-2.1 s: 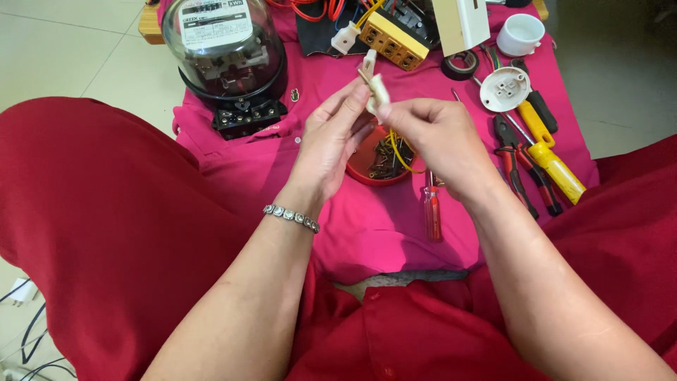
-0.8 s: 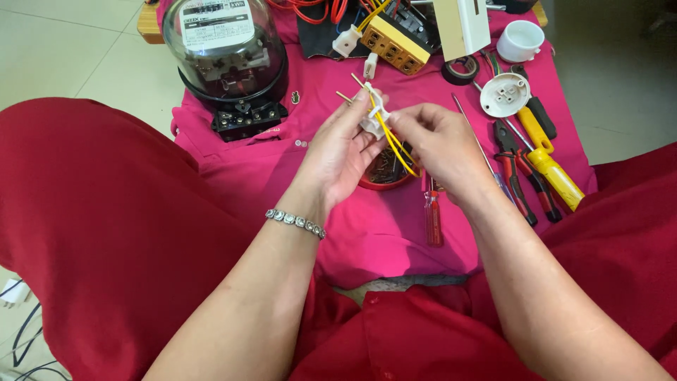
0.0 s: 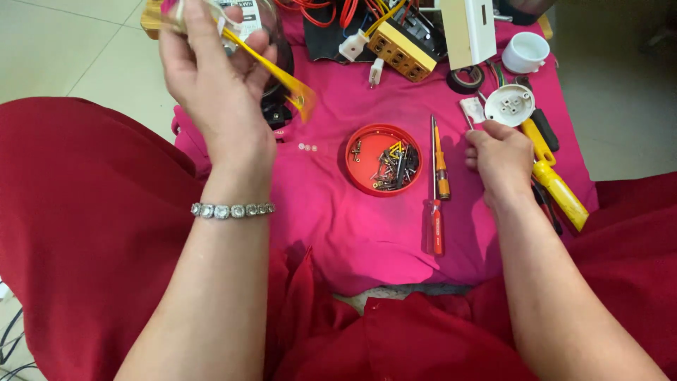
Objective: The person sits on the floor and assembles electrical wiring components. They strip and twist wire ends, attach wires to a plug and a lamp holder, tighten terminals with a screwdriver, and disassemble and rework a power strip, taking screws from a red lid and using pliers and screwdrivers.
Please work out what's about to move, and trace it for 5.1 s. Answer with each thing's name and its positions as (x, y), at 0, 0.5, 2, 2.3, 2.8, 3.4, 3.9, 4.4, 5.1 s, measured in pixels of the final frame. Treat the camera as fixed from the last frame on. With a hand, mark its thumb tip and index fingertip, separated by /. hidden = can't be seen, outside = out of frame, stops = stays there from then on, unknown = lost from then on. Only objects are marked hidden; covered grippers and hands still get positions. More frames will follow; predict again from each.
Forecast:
white plug body half: (206, 15) (350, 104) (312, 86) (320, 87) (328, 97) (338, 89) stops
yellow twin wire: (277, 72) (358, 162) (356, 137) (357, 141) (351, 156) (358, 154) (359, 151) stops
white rectangular box cover: (469, 31) (469, 31) (337, 22) (327, 33) (321, 39) stops
yellow power strip: (402, 51) (402, 51) (402, 51) (402, 51) (402, 51) (369, 24) (388, 41) (366, 35) (380, 60)
black electrical component: (423, 30) (423, 30) (423, 30) (423, 30) (423, 30) (423, 30) (420, 25) (391, 25) (394, 32)
brass plug pin: (361, 89) (353, 88) (310, 66) (319, 66) (329, 78) (343, 69) stops
left hand: (190, 12)/(203, 5) (357, 118)/(363, 112) (320, 100)/(313, 87) (327, 100)/(319, 84) (333, 112)/(323, 97) (342, 108)/(332, 87) (341, 105)/(335, 86) (342, 106)/(331, 87) (344, 102)/(338, 85)
right hand: (474, 135)/(479, 125) (479, 82)/(500, 55) (326, 57)/(366, 32) (331, 77)/(353, 33) (439, 103)/(455, 83) (375, 48)/(393, 39) (421, 49)/(436, 42) (378, 56)/(403, 47) (423, 25)/(431, 20)

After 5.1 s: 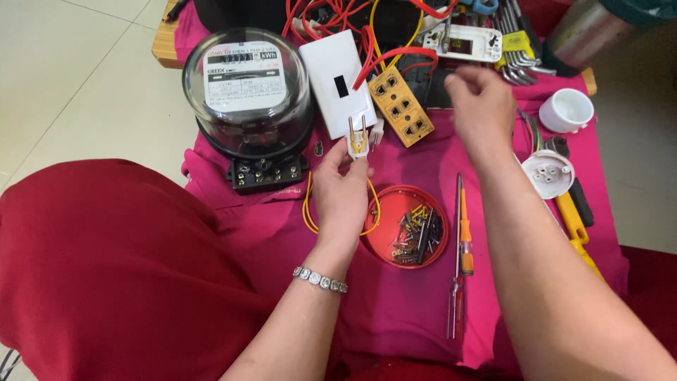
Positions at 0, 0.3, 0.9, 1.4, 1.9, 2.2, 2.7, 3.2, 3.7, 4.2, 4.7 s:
white plug body half: (358, 144) (358, 142) (359, 144) (363, 157) (361, 179) (369, 185) (369, 192) (371, 189) stops
yellow twin wire: (376, 212) (378, 209) (382, 206) (376, 222) (353, 242) (361, 248) (353, 256) (353, 256) (349, 257) (350, 257) (365, 254)
red-handled screwdriver: (456, 282) (456, 282) (456, 282) (456, 282) (456, 282) (456, 282) (478, 303) (521, 310) outside outside (527, 357)
small orange tester screwdriver: (465, 235) (465, 235) (465, 235) (465, 235) (465, 235) (465, 235) (474, 244) (496, 290) stops
brass plug pin: (364, 125) (365, 122) (364, 125) (372, 137) (373, 161) (383, 169) (382, 176) (385, 173) (384, 169) (386, 171) (377, 165)
left hand: (361, 164)/(355, 140) (359, 162)/(355, 136) (364, 164)/(342, 130) (369, 176)/(359, 151) (360, 197)/(353, 169) (364, 201)/(358, 176) (367, 207)/(362, 185) (369, 211)/(361, 181) (365, 206)/(361, 181) (369, 208)/(366, 184) (371, 189)/(367, 176)
right hand: (453, 82)/(461, 75) (443, 10)/outside (434, 52)/(422, 39) (464, 136)/(461, 125) (493, 250)/(485, 242) (469, 249)/(472, 243) (454, 259)/(474, 240) (498, 244)/(492, 218) (436, 308)/(425, 263) (446, 293)/(432, 255) (485, 262)/(479, 233)

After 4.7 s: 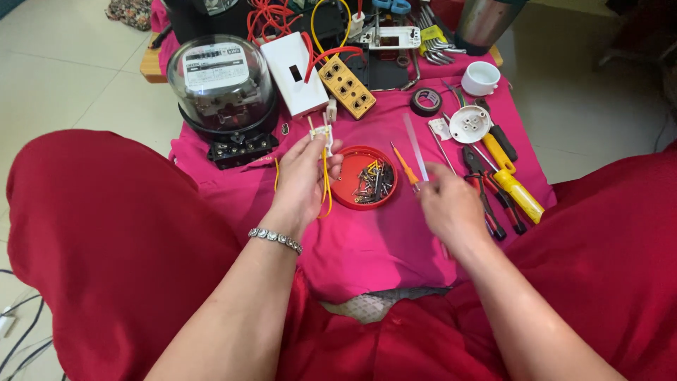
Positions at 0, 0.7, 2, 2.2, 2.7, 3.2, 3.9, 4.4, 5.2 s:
white plug body half: (324, 138) (333, 155) (340, 163) (336, 166) (324, 156) (325, 152) (340, 154) (344, 153) (365, 158)
yellow twin wire: (328, 197) (343, 204) (351, 211) (351, 215) (351, 206) (354, 201) (350, 209) (358, 208) (370, 210)
small orange tester screwdriver: (406, 169) (404, 159) (340, 174) (348, 167) (367, 150) (352, 168) (362, 180) (382, 179) (384, 163)
brass plug pin: (325, 120) (326, 134) (338, 134) (332, 137) (308, 137) (313, 127) (332, 129) (334, 128) (361, 131)
left hand: (321, 136)/(321, 133) (326, 141)/(325, 137) (337, 148)/(338, 145) (332, 144)/(334, 150) (313, 137)/(314, 146) (315, 129)/(314, 129) (332, 132)/(333, 129) (335, 131)/(339, 129) (359, 135)/(361, 131)
right hand: (426, 187)/(421, 169) (411, 167)/(407, 152) (363, 187)/(344, 160) (361, 191)/(340, 163) (381, 167)/(364, 132) (368, 173)/(359, 162) (344, 182)/(349, 183) (366, 152)/(365, 168) (372, 157)/(376, 176)

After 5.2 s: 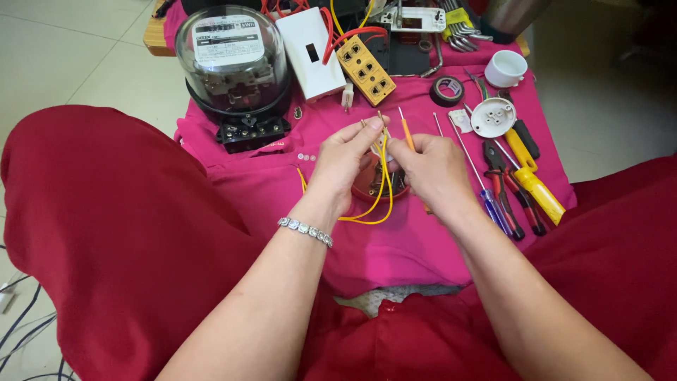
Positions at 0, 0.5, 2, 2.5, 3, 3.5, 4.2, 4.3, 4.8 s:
white plug body half: (383, 147) (472, 136) (471, 143) stops
yellow twin wire: (385, 202) (373, 189) (373, 189) (371, 191) (371, 191) (358, 199) (345, 203) (346, 203) (332, 202)
red-handled screwdriver: (438, 127) (438, 127) (438, 127) (438, 127) (451, 200) (440, 207) (453, 193) (448, 177) (420, 215)
small orange tester screwdriver: (414, 153) (501, 132) (528, 145) (535, 156) (487, 152) (447, 171) (466, 173) stops
blue-handled screwdriver: (484, 193) (484, 193) (484, 193) (484, 193) (488, 204) (485, 185) (480, 152) stops
large yellow-handled screwdriver: (537, 192) (537, 192) (536, 200) (545, 216) (472, 209) (487, 243) stops
brass plug pin: (381, 117) (340, 107) (342, 110) (333, 111) (330, 116) (338, 117) (345, 117) (347, 114) (334, 107)
left hand: (380, 122)/(380, 118) (336, 109)/(346, 108) (341, 114)/(347, 113) (334, 115)/(340, 114) (332, 117)/(331, 119) (341, 129)/(333, 117) (344, 129)/(341, 122) (344, 126)/(340, 121) (331, 112)/(338, 114)
right hand: (391, 147)/(393, 166) (486, 134)/(497, 147) (508, 174)/(523, 182) (518, 168)/(530, 181) (464, 167)/(466, 159) (428, 166)/(434, 145) (454, 161)/(451, 156) (446, 148)/(446, 135) (401, 196)/(394, 171)

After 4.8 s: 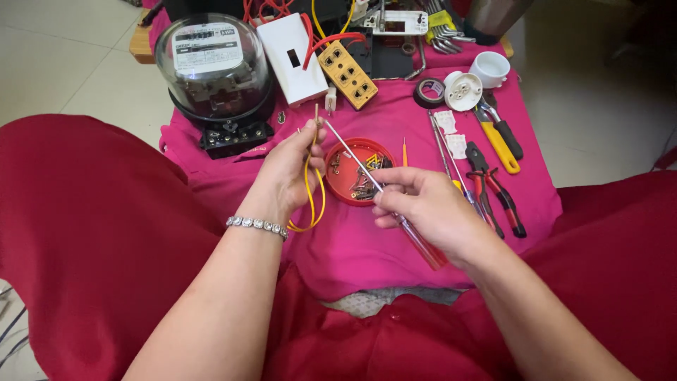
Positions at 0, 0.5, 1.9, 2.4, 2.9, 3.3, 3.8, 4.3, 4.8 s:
red-handled screwdriver: (400, 219) (396, 190) (412, 191) (415, 189) (411, 184) (408, 185) (407, 178) stops
brass plug pin: (316, 114) (321, 114) (335, 119) (341, 123) (345, 129) (347, 128) stops
left hand: (313, 119)/(321, 120) (316, 122)/(323, 118) (327, 127)/(334, 124) (332, 133)/(340, 134) (336, 137)/(344, 138) (340, 137)/(347, 137) (346, 135)/(350, 136) stops
right hand: (379, 201)/(375, 176) (393, 189)/(381, 172) (417, 197)/(404, 187) (415, 195)/(413, 195) (413, 189)/(407, 188) (409, 192)/(406, 190) (404, 183)/(405, 178) (407, 187)/(407, 179) (412, 182)/(403, 186)

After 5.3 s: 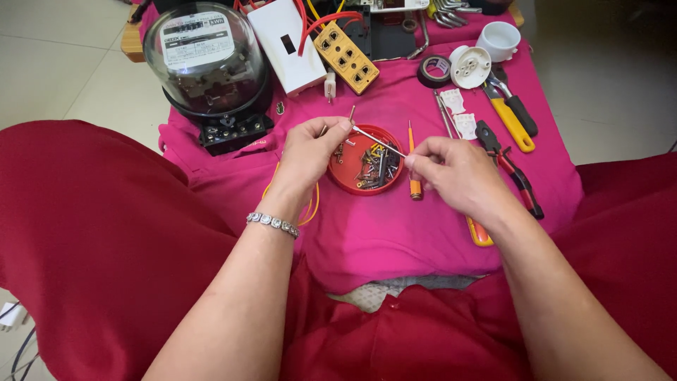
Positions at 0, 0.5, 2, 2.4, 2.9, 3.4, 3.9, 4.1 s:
yellow twin wire: (314, 207) (310, 209) (309, 208) (248, 211) (248, 196) (322, 192) (323, 188) (326, 185)
red-handled screwdriver: (410, 160) (410, 163) (404, 167) (416, 157) (420, 163) (430, 184) (430, 182) (423, 183)
brass plug pin: (351, 114) (355, 120) (359, 124) (348, 142) (350, 151) stops
left hand: (349, 126)/(352, 122) (352, 134)/(354, 130) (356, 137)/(357, 131) (342, 148)/(343, 146) (317, 119)/(333, 114) (321, 120)/(318, 106) (315, 123)/(304, 104) (311, 112)/(302, 105)
right hand: (414, 167)/(408, 169) (412, 164)/(404, 173) (407, 170)/(397, 179) (415, 162)/(407, 172) (416, 174)/(406, 160) (409, 163)/(404, 152) stops

